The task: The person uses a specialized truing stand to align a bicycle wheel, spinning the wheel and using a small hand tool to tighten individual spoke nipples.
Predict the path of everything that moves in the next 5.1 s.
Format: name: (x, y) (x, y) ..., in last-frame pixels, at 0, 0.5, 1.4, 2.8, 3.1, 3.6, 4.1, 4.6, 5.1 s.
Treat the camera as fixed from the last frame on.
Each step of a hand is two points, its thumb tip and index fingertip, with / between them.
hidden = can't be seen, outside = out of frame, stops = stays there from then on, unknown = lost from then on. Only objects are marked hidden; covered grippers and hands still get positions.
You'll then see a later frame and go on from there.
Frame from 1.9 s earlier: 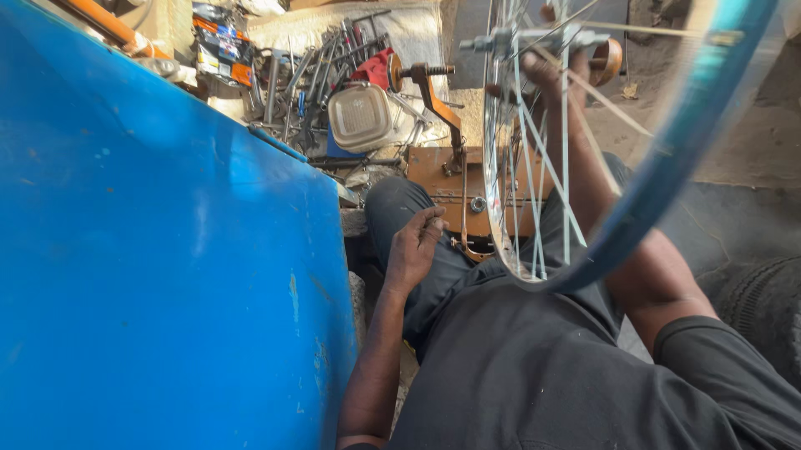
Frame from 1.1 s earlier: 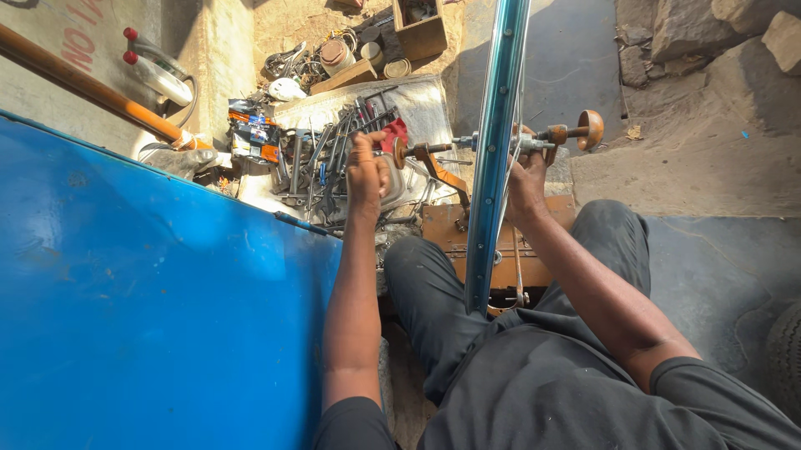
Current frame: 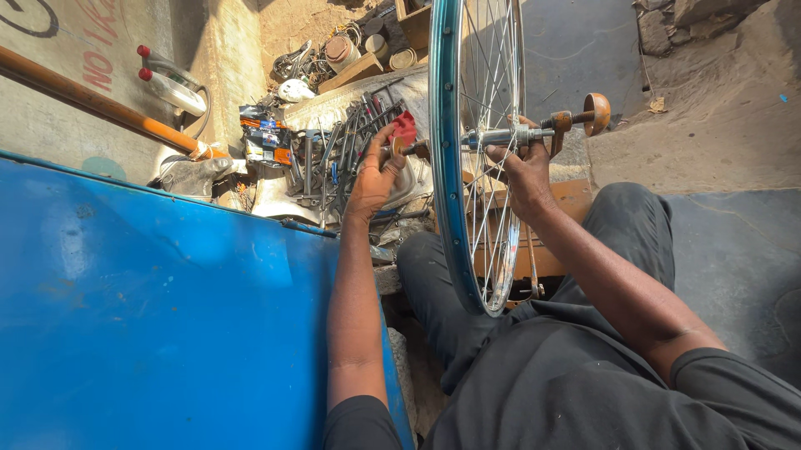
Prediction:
blue-rimmed bicycle wheel: (482, 138) (486, 138) (481, 137) (476, 141) (456, 139) (453, 133) (462, 136) (452, 140) (452, 139)
orange truing stand screw knob: (396, 151) (394, 153) (391, 151) (375, 156) stops
orange truing stand screw knob: (597, 114) (597, 114) (597, 114) (597, 114) (590, 120) (581, 113) (571, 118) stops
left hand: (392, 148)/(379, 128) (397, 153)/(379, 128) (383, 149)/(375, 130) (486, 158)/(470, 118) (486, 143)/(470, 112) (477, 140)/(464, 108) (473, 139)/(451, 113) stops
right hand: (492, 152)/(520, 121) (493, 154)/(518, 123) (490, 149)/(512, 123) (482, 164)/(517, 119) (579, 102)/(586, 111) (588, 82)/(590, 80) (558, 125)/(568, 98) (575, 118)/(578, 78) (583, 98)/(575, 96)

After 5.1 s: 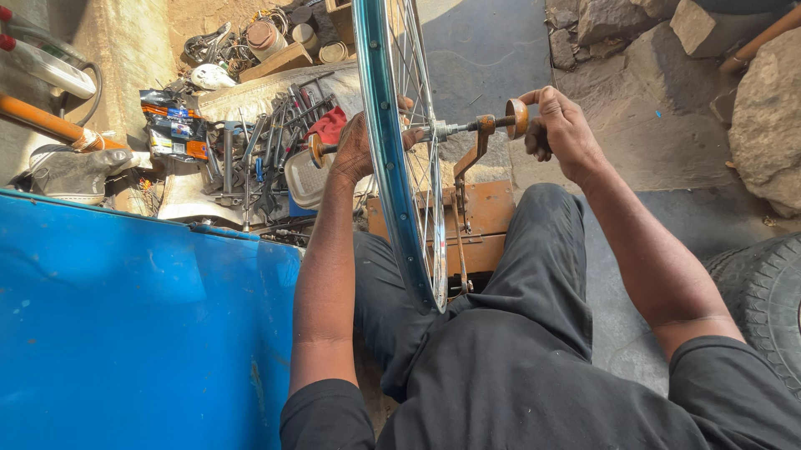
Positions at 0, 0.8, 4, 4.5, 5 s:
blue-rimmed bicycle wheel: (403, 135) (365, 192) stops
orange truing stand screw knob: (315, 150) (343, 147) hidden hidden hidden
left hand: (426, 138)/(406, 106) (358, 92)/(332, 88) (302, 112)/(293, 119) unknown
right hand: (532, 100)/(522, 98) (501, 116)/(503, 106) (511, 132)/(511, 146) unknown

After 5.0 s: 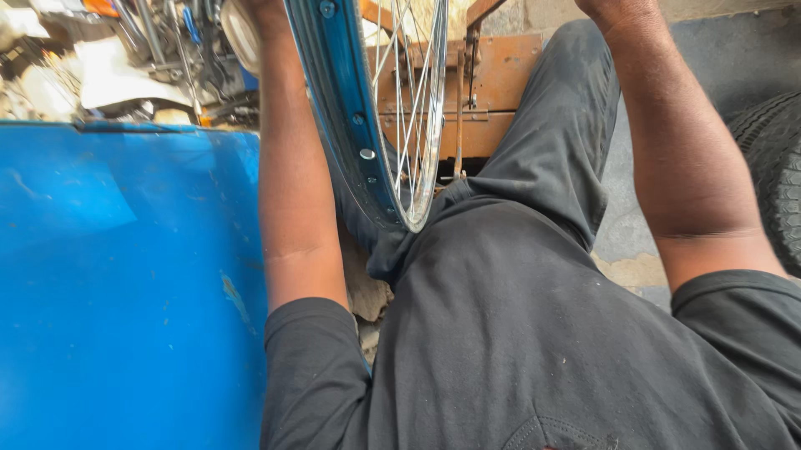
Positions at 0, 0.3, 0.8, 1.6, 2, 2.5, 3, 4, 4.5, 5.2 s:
blue-rimmed bicycle wheel: (376, 63) (377, 61) (413, 56) (413, 56) (413, 56) (413, 56) (413, 56) (413, 56) (414, 71) (442, 69)
small round metal spoke wrench: hidden hidden (479, 105) (489, 136) (502, 124) hidden hidden hidden hidden hidden
left hand: outside outside/(278, 3) (386, 126)/(395, 127) (406, 201)/(402, 191) (422, 195)/(411, 178) (407, 192)/(416, 188) (409, 191)/(412, 184) (470, 201)/(433, 167) (468, 197)/(435, 166) (468, 219)/(440, 179)
right hand: (565, 7)/(561, 3) (550, 25)/(546, 16) (459, 136)/(444, 114) (484, 136)/(493, 132) (491, 126)/(488, 112) (457, 118)/(461, 125) (456, 118)/(459, 123) (454, 119)/(457, 122) (454, 119)/(457, 122) (471, 135)/(480, 120)

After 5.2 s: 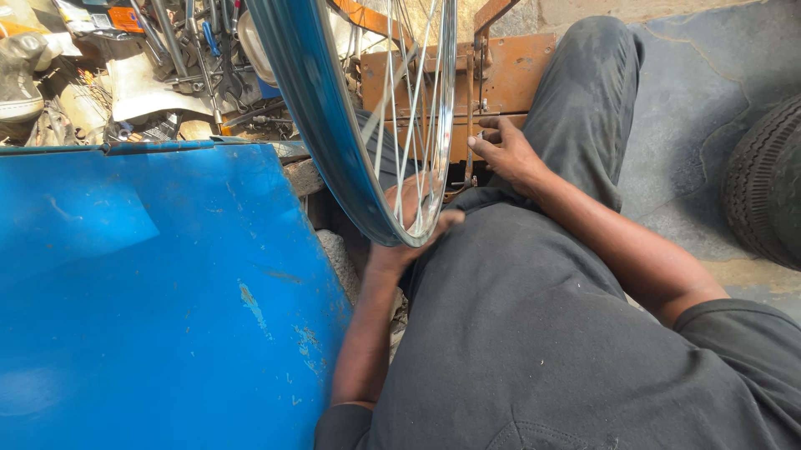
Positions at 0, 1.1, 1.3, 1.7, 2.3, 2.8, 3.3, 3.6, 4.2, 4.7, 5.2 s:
blue-rimmed bicycle wheel: (373, 81) (386, 70) (386, 71) (388, 68) (388, 68) (387, 70) (387, 80) stops
small round metal spoke wrench: hidden (467, 129) (467, 127) (469, 129) (468, 132) (467, 125) (444, 131) stops
left hand: (461, 221)/(435, 181) (416, 134)/(418, 117) (418, 135)/(421, 119) (418, 136)/(422, 121) (419, 135)/(425, 122) (417, 136)/(427, 124) (413, 142)/(428, 131) (413, 142)/(432, 132) (420, 144)/(425, 129) (436, 154)/(424, 125) (424, 146)/(429, 133)
right hand: (470, 137)/(481, 122) (471, 131)/(469, 119) (472, 127)/(468, 116) (471, 129)/(469, 118) (469, 132)/(470, 122) (467, 124)/(468, 116) (446, 130)/(444, 118) (443, 130)/(443, 123) (443, 127)/(449, 123) (438, 145)/(439, 122) (433, 145)/(430, 125)

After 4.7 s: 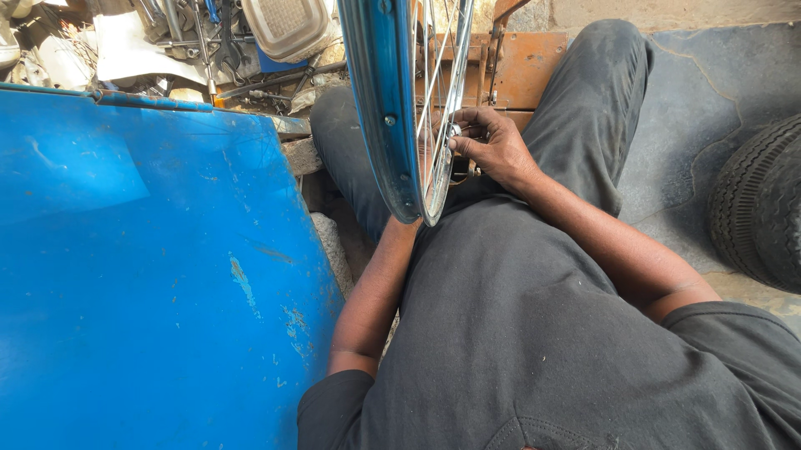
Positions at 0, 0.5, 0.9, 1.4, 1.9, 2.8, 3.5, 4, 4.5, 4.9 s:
small round metal spoke wrench: (453, 132) (452, 131) (465, 120) (454, 131) (451, 137) (455, 132) (449, 140) (464, 120) (450, 128) (450, 127)
left hand: (446, 151)/(436, 120) (435, 141)/(439, 128) (431, 133)/(445, 131) (431, 125)/(448, 132) (427, 126)/(439, 153) (430, 124)/(450, 126) (440, 129)/(445, 136) stops
right hand: (450, 142)/(452, 119) (445, 142)/(444, 120) (461, 122)/(463, 110) (454, 135)/(450, 122) (446, 147)/(436, 130) (455, 131)/(456, 119) (449, 144)/(445, 128) (466, 114)/(468, 105) (447, 136)/(445, 127) (449, 130)/(444, 117)

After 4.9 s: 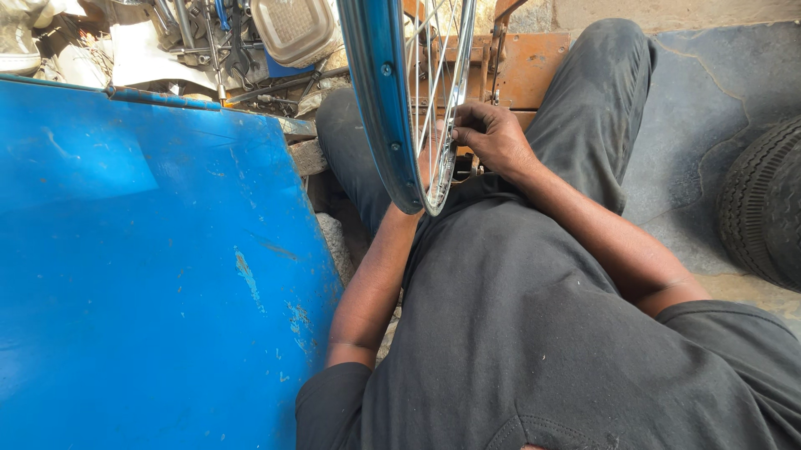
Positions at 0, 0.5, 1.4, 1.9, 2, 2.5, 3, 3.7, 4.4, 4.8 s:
small round metal spoke wrench: (452, 127) (472, 119) (456, 131) (455, 134) (455, 135) (454, 133) (457, 130) (456, 130) (452, 130) (476, 120)
right hand: (451, 130)/(445, 118) (474, 113)/(477, 99) (459, 135)/(453, 121) (458, 129)/(452, 117) (456, 132)/(448, 121) (458, 133)/(455, 121) (462, 122)/(468, 118) (454, 138)/(456, 130) (453, 127)/(451, 115) (476, 118)/(477, 106)

